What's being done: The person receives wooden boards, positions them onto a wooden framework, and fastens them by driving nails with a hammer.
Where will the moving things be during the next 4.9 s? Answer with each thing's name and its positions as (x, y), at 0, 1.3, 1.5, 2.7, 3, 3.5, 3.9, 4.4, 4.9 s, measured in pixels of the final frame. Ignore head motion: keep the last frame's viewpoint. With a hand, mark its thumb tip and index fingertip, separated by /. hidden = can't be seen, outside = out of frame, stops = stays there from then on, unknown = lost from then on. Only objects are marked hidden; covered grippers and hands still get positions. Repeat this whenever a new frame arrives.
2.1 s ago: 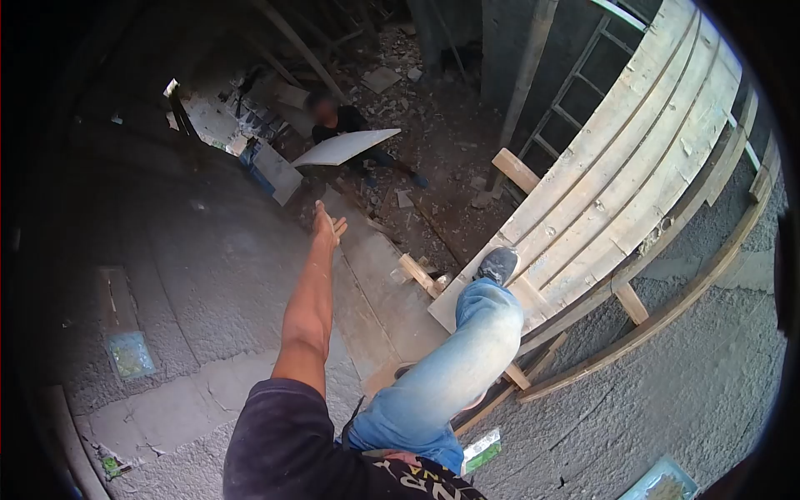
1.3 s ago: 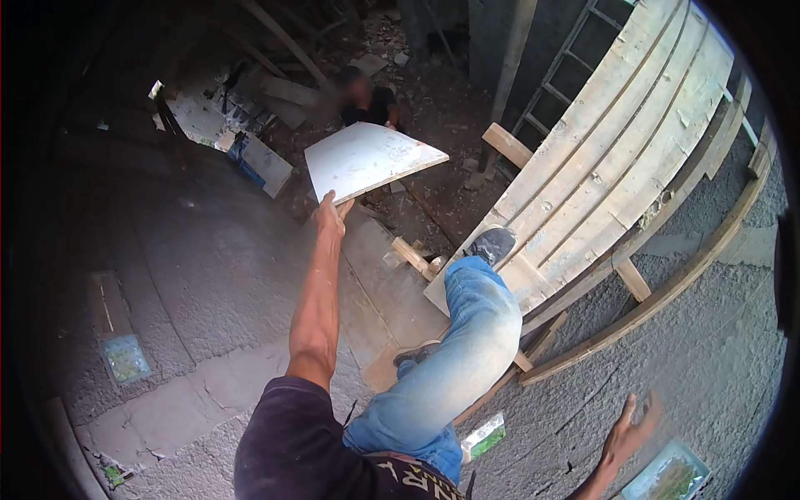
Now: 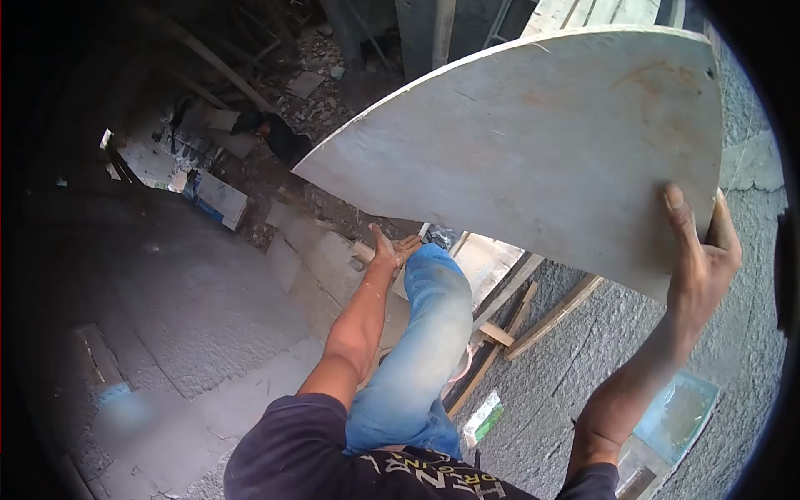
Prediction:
plywood sheet: (550, 150) (595, 262) (591, 270) (589, 247) (597, 247) (584, 272) (564, 283) (549, 278) (552, 282)
left hand: (369, 222)/(405, 238) (579, 173)/(562, 163) (575, 184)/(559, 169) (570, 207)/(578, 180) (569, 206)/(576, 181) (571, 210)/(575, 183) (571, 213)/(575, 184) (567, 206)/(577, 186) (568, 205)/(576, 185)
right hand: (670, 189)/(674, 179) (514, 349)/(497, 343) (508, 342)/(488, 344) stops

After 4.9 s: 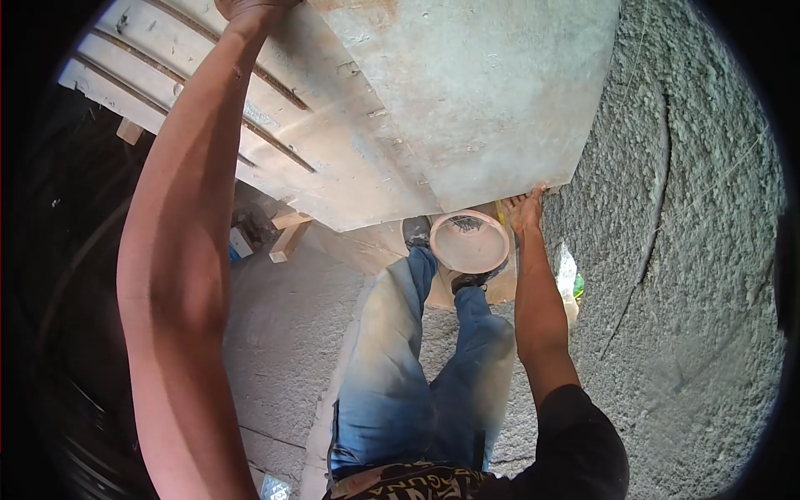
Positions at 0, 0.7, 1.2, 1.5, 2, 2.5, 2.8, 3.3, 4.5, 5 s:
plywood sheet: (475, 81) outside (483, 16) (499, 82) (505, 129) (502, 121) (509, 120) (497, 145) (406, 341) (392, 224)
right hand: (545, 185)/(525, 184) (547, 187)/(529, 181) (545, 187)/(534, 162) (542, 189)/(534, 160) (530, 210)/(527, 182) (532, 212)/(525, 183) (545, 214)/(537, 186) (522, 207)/(513, 180) (497, 295)/(534, 258) (553, 221)/(556, 206)

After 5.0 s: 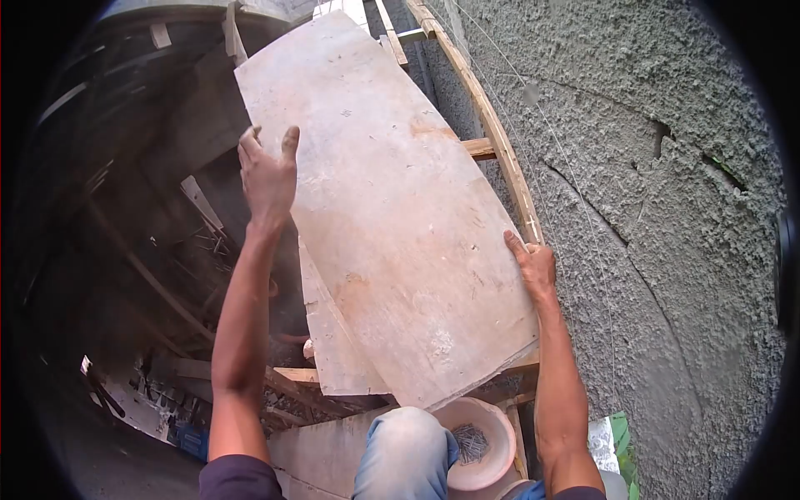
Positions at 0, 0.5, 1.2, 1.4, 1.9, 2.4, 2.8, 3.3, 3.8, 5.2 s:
plywood sheet: (388, 212) (458, 215) (467, 237) (470, 260) (480, 270) (476, 272) (480, 299) (479, 281) (481, 280) (483, 297)
left hand: (296, 133)/(259, 133) (406, 313)/(406, 323) (430, 315)/(428, 322) (431, 314)/(429, 334) (441, 319)/(421, 339) (442, 325)/(421, 348) (444, 331)/(418, 348) (445, 310)/(422, 290) (450, 305)/(426, 277) (449, 299)/(426, 272)
right hand: (503, 234)/(521, 265) (538, 268)/(541, 294) (458, 332)/(474, 300) (465, 377)/(462, 328) (483, 374)/(464, 340) (481, 371)/(466, 347) (481, 368)/(464, 349) (482, 370)/(465, 350) (482, 376)/(467, 353) (510, 362)/(507, 373)

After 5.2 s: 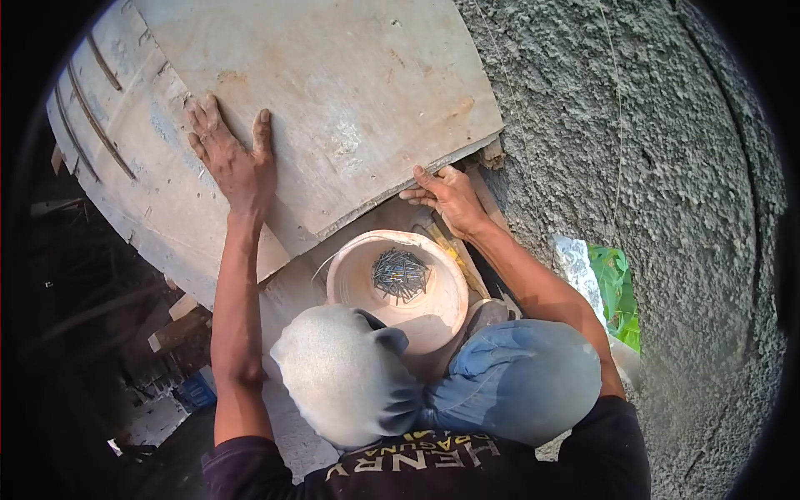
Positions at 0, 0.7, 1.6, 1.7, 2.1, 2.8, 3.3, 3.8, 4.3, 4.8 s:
plywood sheet: (331, 81) (339, 93) (320, 107) (323, 108) (340, 114) (342, 62) (330, 101) (359, 116) (341, 110) (328, 67)
claw hammer with yellow handle: (442, 242) (442, 242) (433, 230) (434, 225) (446, 224) (490, 214) (489, 229) (479, 216) (471, 216) (494, 225)
left hand: (269, 112)/(210, 96) (265, 112)/(213, 96) (250, 117)/(202, 99) (249, 117)/(203, 99) (254, 116)/(211, 98) (264, 119)/(224, 97) (270, 126)/(229, 107) (266, 126)/(228, 108) (258, 127)/(221, 108) (264, 122)/(231, 99)
right hand: (417, 167)/(417, 180) (455, 162)/(440, 171) (444, 259)/(450, 243) (446, 256)/(453, 243) (455, 233)/(467, 230) (487, 221)/(485, 241) (489, 233)/(487, 243) (485, 226)/(489, 248) (480, 217)/(483, 242) (491, 234)/(490, 238)

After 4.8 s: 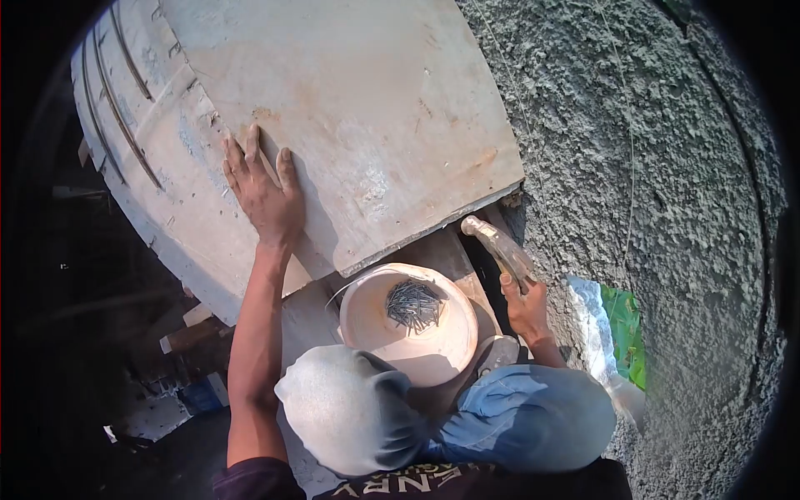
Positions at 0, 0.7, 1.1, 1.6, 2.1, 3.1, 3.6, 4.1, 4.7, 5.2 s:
plywood sheet: (350, 100) outside outside (274, 0) (274, 6) (280, 9) (284, 10) (281, 10) (285, 4) (258, 1)
claw hammer with yellow handle: (506, 265) (443, 125) outside outside outside outside outside outside stops
left hand: (287, 150)/(256, 125) (279, 157)/(252, 129) (280, 155)/(242, 128) (216, 14)/(163, 34) (216, 12)/(164, 30) (218, 10)/(170, 23) (216, 7)/(166, 23) (217, 55)/(175, 65) (214, 60)/(178, 67) (209, 61)/(174, 67)
right hand: (504, 273)/(503, 276) (439, 153)/(453, 157) outside/(396, 2) outside/(397, 3) outside outside outside/(434, 9) outside/(433, 10) outside/(433, 13) outside/(433, 18)

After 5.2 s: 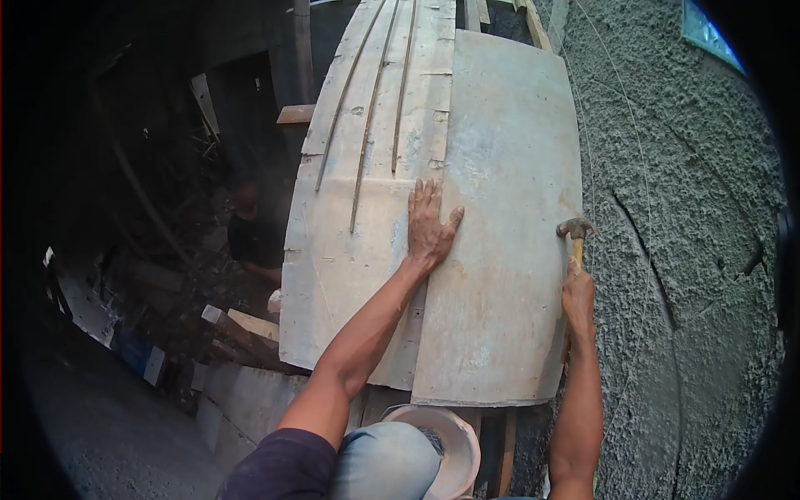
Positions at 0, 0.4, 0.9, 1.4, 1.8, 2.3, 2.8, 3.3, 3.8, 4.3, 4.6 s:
plywood sheet: (510, 206) (490, 214) (485, 257) (499, 236) (500, 236) (500, 221) (502, 239) (507, 229) (509, 227) (520, 222) (522, 221)
claw hammer with yellow handle: (576, 252) (580, 249) (581, 246) (439, 203) (430, 214) (443, 205) (505, 384) (534, 402) (538, 406) (553, 415) (553, 412)
left hand: (461, 210)/(436, 182) (451, 261)/(427, 233) (405, 396)/(412, 402) (414, 398)/(424, 401) (413, 395)/(423, 397) (415, 397)/(424, 401) (414, 394)/(421, 397) (410, 388)/(422, 395) (410, 393)/(415, 398) (420, 386)/(430, 394) (420, 378)/(430, 386)
right hand: (571, 258)/(567, 281) (574, 256)/(577, 283) (572, 245)/(587, 273) (450, 220)/(476, 232) (443, 223)/(462, 220) (451, 220)/(479, 231) (488, 389)/(488, 401) (518, 403)/(512, 412) (524, 401)/(521, 410) (532, 410)/(530, 422) (533, 406)/(530, 418)

